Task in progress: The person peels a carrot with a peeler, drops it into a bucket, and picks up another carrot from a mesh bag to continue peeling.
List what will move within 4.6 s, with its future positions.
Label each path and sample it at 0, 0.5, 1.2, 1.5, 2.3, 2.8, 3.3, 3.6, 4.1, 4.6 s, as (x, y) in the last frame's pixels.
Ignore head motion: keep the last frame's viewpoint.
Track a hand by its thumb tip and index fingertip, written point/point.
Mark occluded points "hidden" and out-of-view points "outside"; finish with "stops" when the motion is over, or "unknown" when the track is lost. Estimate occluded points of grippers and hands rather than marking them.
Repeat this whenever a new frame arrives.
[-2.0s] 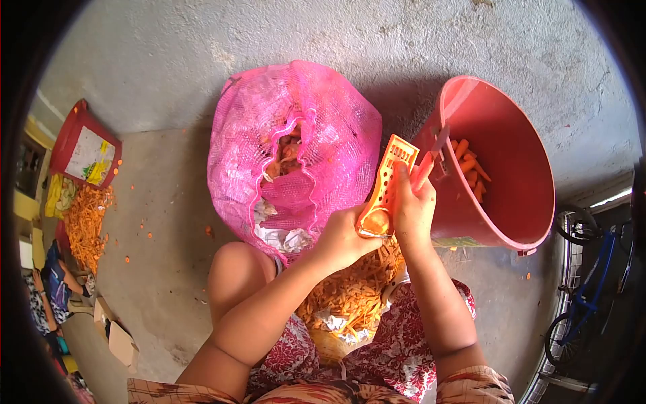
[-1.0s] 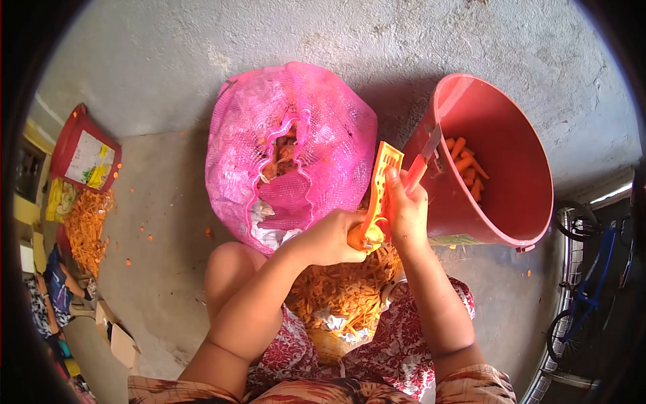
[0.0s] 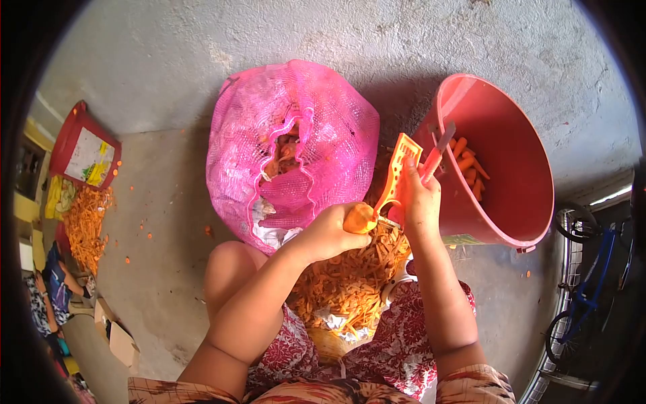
orange plastic peeler: (397, 177) (387, 190) (400, 171) (390, 188) (377, 275) (392, 264) (383, 247) (384, 246) (391, 249) (382, 307)
red-handled knife: (434, 159) (424, 165) (438, 153) (423, 165) (373, 252) (386, 240) (378, 228) (378, 226) (393, 227) (396, 279)
carrot: (359, 218) (372, 224) (373, 241) (370, 241) (471, 161) (466, 172) stops
carrot: hidden hidden hidden hidden hidden hidden hidden hidden (286, 165) (279, 299)
left hand: (373, 240)/(370, 226) (377, 241)/(380, 220) (374, 253)/(376, 233) (374, 258)/(370, 244) (529, 226)/(556, 169) (282, 182)/(278, 188) (304, 146)/(306, 138) (302, 138)/(300, 138) (281, 192)/(268, 174) (289, 327)/(299, 272)
right hand: (411, 159)/(401, 168) (399, 166)/(391, 167) (413, 152)/(401, 161) (400, 164)/(393, 171) (385, 266)/(388, 257) (399, 256)/(404, 247) (390, 242)/(396, 233) (392, 238)/(398, 230) (401, 242)/(408, 234) (382, 294)/(380, 285)

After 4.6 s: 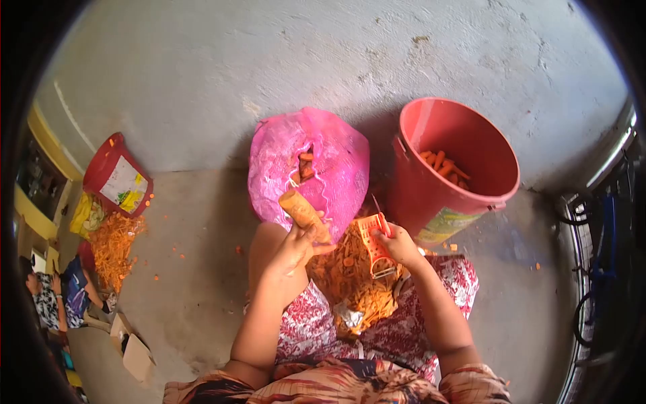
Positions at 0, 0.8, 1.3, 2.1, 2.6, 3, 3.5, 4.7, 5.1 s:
orange plastic peeler: (378, 244) (371, 283) (352, 298) (347, 298) (383, 259) (344, 300) (422, 232) (408, 261) (393, 306)
red-handled knife: (383, 220) (399, 270) (378, 279) (372, 282) (421, 245) (369, 286) (462, 226) (450, 249) (409, 275)
carrot: (306, 217) (344, 300) (345, 319) (343, 320) (343, 311) (342, 321) (334, 302) (326, 309) (325, 307)
left hand: (312, 225)/(317, 208) (341, 277)/(354, 279) (344, 284)/(359, 287) (344, 285)/(359, 286) (339, 286)/(360, 293) (343, 284)/(361, 287) (328, 280)/(344, 287) (325, 283)/(345, 299) (320, 280)/(339, 291)
right hand: (375, 231)/(374, 229) (373, 274)/(374, 267) (354, 288)/(359, 281) (347, 291)/(352, 287) (388, 252)/(389, 245) (343, 295)/(351, 291) (434, 220)/(430, 218) (421, 246)/(415, 242) (396, 279)/(381, 287)

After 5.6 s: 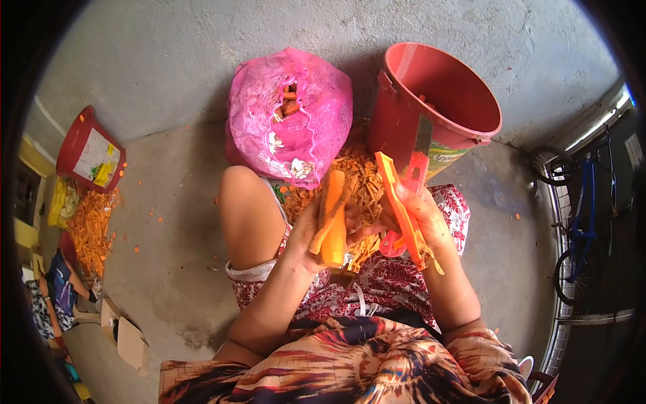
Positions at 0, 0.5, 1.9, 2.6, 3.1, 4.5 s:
orange plastic peeler: (401, 209) (353, 203) (373, 123) (353, 92) (380, 84) (352, 98)
red-handled knife: (417, 169) (386, 175) (403, 101) (372, 78) (402, 72) (369, 85)
carrot: (333, 219) (336, 220) (341, 151) (347, 117) (351, 110) (349, 127)
left hand: (324, 189)/(345, 195) (326, 195)/(356, 194) (336, 126)/(356, 127) (344, 102)/(358, 101) stops
right hand: (401, 186)/(382, 178) (352, 200)/(355, 186) (381, 106)/(373, 108) (359, 81)/(356, 84) (386, 73)/(382, 74) (357, 89)/(358, 91)

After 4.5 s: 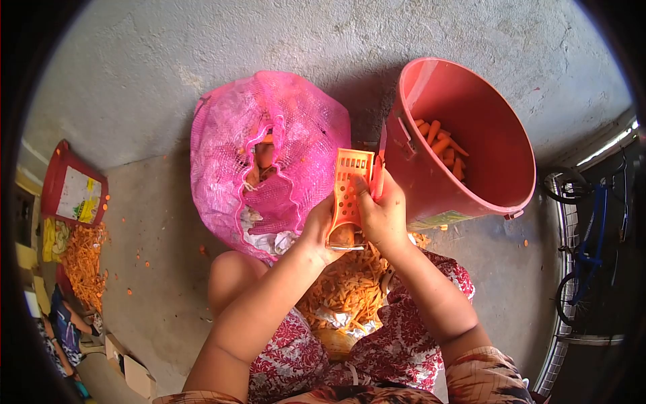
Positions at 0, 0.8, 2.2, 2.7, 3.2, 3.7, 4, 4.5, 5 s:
orange plastic peeler: (349, 196) (361, 181) (393, 157) (345, 196) (378, 163) (421, 142) (350, 182) (366, 168) (344, 193)
red-handled knife: (378, 171) (397, 158) (425, 144) (381, 178) (407, 152) (457, 136) (388, 163) (399, 152) (384, 174)
carrot: (344, 232) (342, 228) (345, 227) (329, 219) (341, 221) (341, 227) (327, 212) (342, 229) (327, 210)
left hand: (339, 188)/(361, 189) (336, 197)/(357, 205) (338, 200)/(362, 213) (332, 185)/(352, 189) (333, 197)/(358, 211) (335, 206)/(356, 213) (324, 187)/(347, 195) (335, 198)/(357, 210) (326, 184)/(349, 189)
right hand: (358, 179)/(360, 181) (363, 167)/(370, 165) (398, 144)/(405, 145) (347, 183)/(353, 171) (381, 156)/(388, 151) (432, 129)/(432, 129) (352, 168)/(357, 161) (369, 159)/(379, 156) (346, 178)/(352, 168)

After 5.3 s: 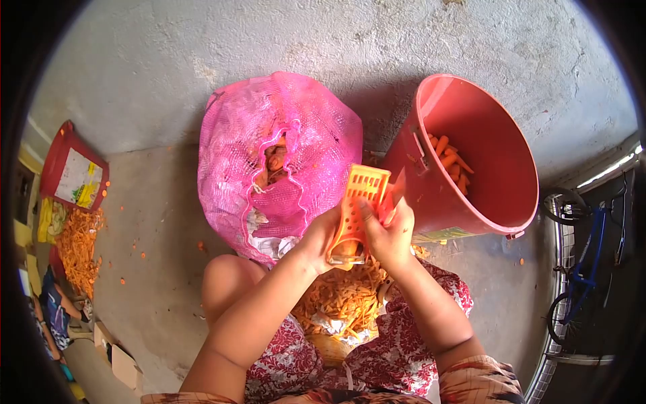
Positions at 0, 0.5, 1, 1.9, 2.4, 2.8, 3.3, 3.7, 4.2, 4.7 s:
orange plastic peeler: (358, 213) (387, 184) (378, 188) (364, 206) (362, 208) (366, 201) (428, 168) (359, 210) (369, 195) (370, 200)
red-handled knife: (390, 201) (429, 172) (412, 182) (403, 196) (400, 192) (405, 184) (465, 168) (397, 196) (405, 180) (411, 188)
carrot: (346, 243) (349, 224) (349, 244) (340, 213) (345, 208) (346, 223) (351, 235) (343, 244) (350, 242) (346, 222)
left hand: (346, 199)/(367, 207) (346, 201)/(368, 209) (350, 209)/(371, 225) (344, 195)/(367, 197) (344, 193)/(363, 193) (343, 196)/(362, 205) (350, 209)/(368, 222) (351, 202)/(368, 209) (353, 209)/(369, 221) (345, 198)/(368, 209)
right hand: (360, 198)/(371, 191) (390, 176)/(395, 166) (381, 183)/(391, 176) (366, 195)/(376, 182) (366, 194)/(372, 185) (370, 187)/(372, 181) (441, 157)/(438, 156) (362, 196)/(369, 182) (372, 185)/(382, 180) (375, 189)/(380, 179)

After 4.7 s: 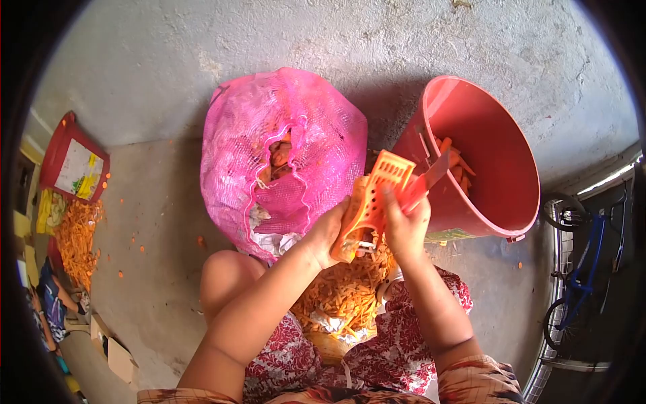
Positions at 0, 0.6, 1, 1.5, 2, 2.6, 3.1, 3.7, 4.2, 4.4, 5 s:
orange plastic peeler: (376, 198) (442, 165) (368, 209) (401, 183) (372, 202) (375, 205) (374, 210) (440, 168) (383, 193) (433, 162) (423, 173)
red-handled knife: (418, 188) (477, 165) (404, 200) (441, 181) (404, 185) (414, 192) (401, 196) (477, 168) (418, 186) (468, 163) (463, 169)
carrot: (350, 220) (359, 235) (352, 221) (355, 223) (357, 241) (354, 217) (356, 238) (367, 229) (364, 228) (369, 230) (361, 235)
left hand: (351, 195)/(373, 208) (355, 213)/(373, 225) (355, 198)/(375, 203) (350, 202)/(372, 212) (357, 211)/(376, 218) (354, 195)/(378, 201) (354, 198)/(378, 203) (367, 218)/(378, 220) (377, 251)/(377, 223) (379, 260)/(381, 225) (383, 239)/(377, 234)
right hand: (382, 187)/(387, 178) (455, 154)/(455, 153) (371, 197)/(381, 190) (409, 177)/(413, 170) (380, 188)/(387, 186) (379, 193)/(386, 185) (382, 195)/(389, 194) (456, 160)/(456, 158) (390, 183)/(398, 180) (443, 159)/(448, 160) (436, 162)/(436, 158)

